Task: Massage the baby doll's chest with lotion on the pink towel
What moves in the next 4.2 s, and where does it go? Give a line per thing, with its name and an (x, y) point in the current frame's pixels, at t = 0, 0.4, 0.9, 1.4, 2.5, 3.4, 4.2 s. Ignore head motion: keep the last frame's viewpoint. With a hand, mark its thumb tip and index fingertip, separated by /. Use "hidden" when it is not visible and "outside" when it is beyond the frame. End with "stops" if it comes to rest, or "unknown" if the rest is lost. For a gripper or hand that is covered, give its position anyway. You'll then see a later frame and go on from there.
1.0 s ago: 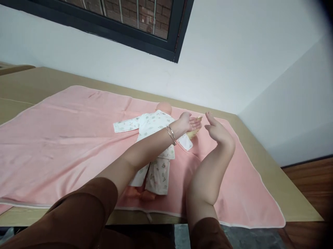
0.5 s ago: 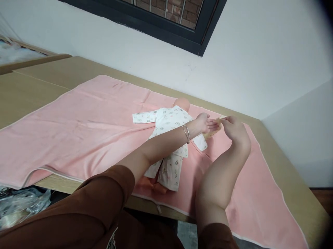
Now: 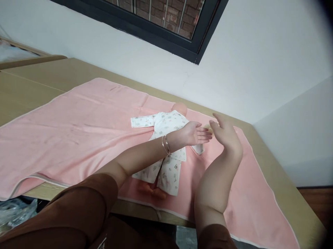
left hand: (202, 126)/(209, 129) (182, 101)/(202, 108) (160, 87)/(187, 93) (181, 116)/(200, 108) (181, 132)/(204, 125) (172, 102)/(182, 107) (172, 117)/(175, 115)
right hand: (211, 120)/(212, 113) (190, 115)/(200, 95) (128, 159)/(143, 117) (152, 161)/(159, 115) (162, 152)/(185, 109) (175, 115)/(181, 98) (173, 121)/(175, 116)

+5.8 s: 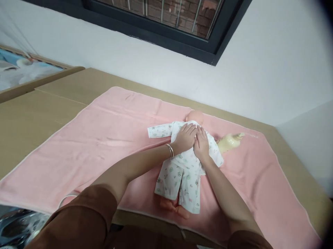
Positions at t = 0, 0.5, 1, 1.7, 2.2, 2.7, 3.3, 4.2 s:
left hand: (194, 136)/(198, 129) (191, 135)/(196, 133) (198, 145)/(201, 137) (207, 167)/(214, 164) unknown

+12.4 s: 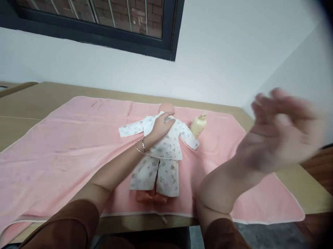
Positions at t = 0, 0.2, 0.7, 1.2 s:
left hand: (175, 120)/(176, 114) (188, 114)/(195, 119) (185, 116)/(194, 120) (169, 113)/(179, 111)
right hand: (267, 118)/(271, 97) (217, 110)/(214, 101) (196, 117)/(195, 109) (166, 114)/(167, 104)

